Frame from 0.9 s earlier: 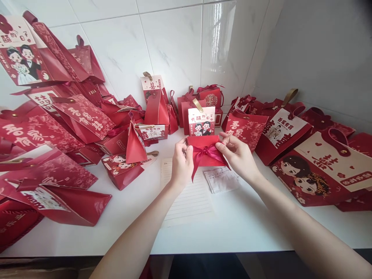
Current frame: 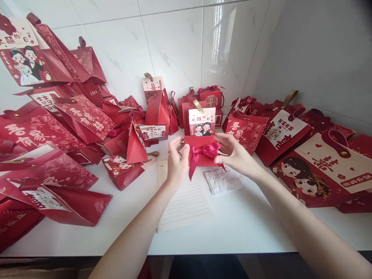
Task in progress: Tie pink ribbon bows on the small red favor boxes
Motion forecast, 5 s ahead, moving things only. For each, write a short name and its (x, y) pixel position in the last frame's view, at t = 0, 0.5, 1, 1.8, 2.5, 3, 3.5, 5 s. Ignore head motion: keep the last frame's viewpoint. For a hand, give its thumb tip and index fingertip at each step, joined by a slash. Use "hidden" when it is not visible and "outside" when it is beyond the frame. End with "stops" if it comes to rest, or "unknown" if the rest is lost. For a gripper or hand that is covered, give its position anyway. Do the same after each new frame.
left hand: (186, 145)/(182, 139) (201, 152)/(189, 134) (207, 163)/(192, 133) (206, 169)/(191, 135) (207, 170)/(192, 135) (206, 169)/(189, 135) (203, 167)/(189, 134) (199, 154)/(190, 141)
right hand: (211, 160)/(214, 138) (210, 164)/(215, 130) (207, 167)/(218, 133) (212, 172)/(214, 136) (213, 171)/(215, 137) (212, 169)/(214, 132) (213, 170)/(213, 135) (209, 172)/(209, 133)

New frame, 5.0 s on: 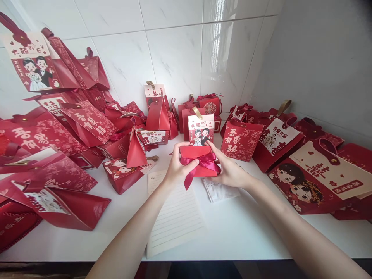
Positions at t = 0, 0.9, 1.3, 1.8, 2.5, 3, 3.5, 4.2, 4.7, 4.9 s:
right hand: (207, 177)/(208, 139) (187, 186)/(189, 193) (182, 187)/(184, 197) (180, 197)/(182, 207) (220, 153)/(224, 161) (213, 170)/(223, 175) (216, 180)/(226, 186) (220, 154)/(227, 169) (209, 157)/(219, 164) (210, 156)/(220, 163)

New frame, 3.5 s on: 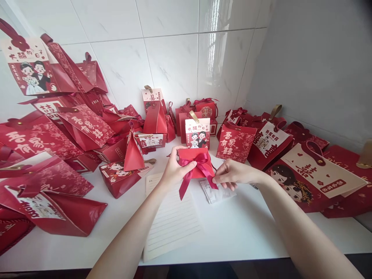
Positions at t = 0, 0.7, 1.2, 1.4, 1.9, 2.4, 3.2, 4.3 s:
left hand: (196, 161)/(187, 150) (199, 164)/(189, 150) (198, 163)/(190, 149) (194, 158)/(181, 144) (186, 155)/(184, 159) (186, 154)/(181, 165) (185, 154)/(183, 165) (184, 155)/(177, 144)
right hand: (213, 182)/(222, 188) (216, 156)/(223, 171) (205, 159)/(215, 166) (206, 158)/(216, 165) (207, 157)/(215, 163) (207, 156)/(216, 163) (211, 155)/(217, 162) (207, 155)/(210, 151)

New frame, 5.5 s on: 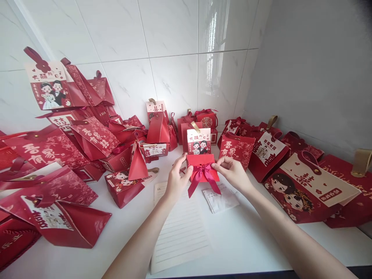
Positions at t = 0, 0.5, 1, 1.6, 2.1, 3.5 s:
left hand: (190, 166)/(188, 154) (197, 171)/(189, 155) (194, 170)/(186, 152) (195, 173)/(188, 154) (188, 162)/(179, 154) (186, 162)/(184, 169)
right hand: (210, 166)/(218, 168) (210, 166)/(217, 169) (210, 166)/(214, 170) (210, 167)/(207, 160) (209, 167)/(212, 171) (210, 164)/(214, 170)

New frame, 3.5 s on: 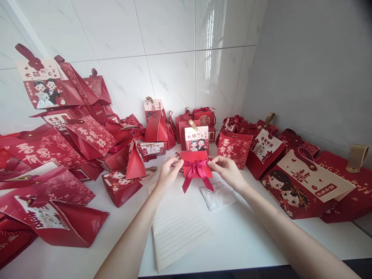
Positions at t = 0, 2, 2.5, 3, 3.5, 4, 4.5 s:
small red favor box with pink ribbon bow: (195, 164) (199, 169) (199, 170) (199, 170) (201, 173) (201, 174) (198, 169)
left hand: (183, 160)/(181, 167) (191, 170)/(183, 170) (192, 170)/(184, 170) (191, 170)/(184, 170) (195, 174)/(185, 172) (193, 172)/(185, 172) (186, 162)/(183, 170)

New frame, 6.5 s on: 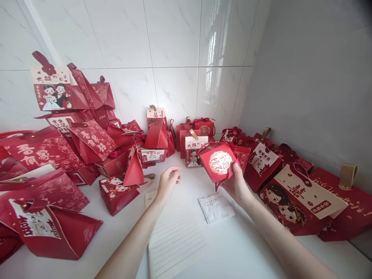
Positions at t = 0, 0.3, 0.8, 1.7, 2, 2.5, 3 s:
small red favor box with pink ribbon bow: (219, 163) (211, 174) (204, 185) (200, 181) stops
left hand: (181, 171)/(182, 171) (185, 167)/(197, 174) (183, 170)/(195, 172) (197, 183)/(187, 162) (196, 180)/(188, 163) (189, 172)/(187, 162) (189, 173)/(188, 163)
right hand: (232, 162)/(218, 160) (232, 165)/(206, 167) (227, 183)/(207, 169) (204, 207)/(209, 163) stops

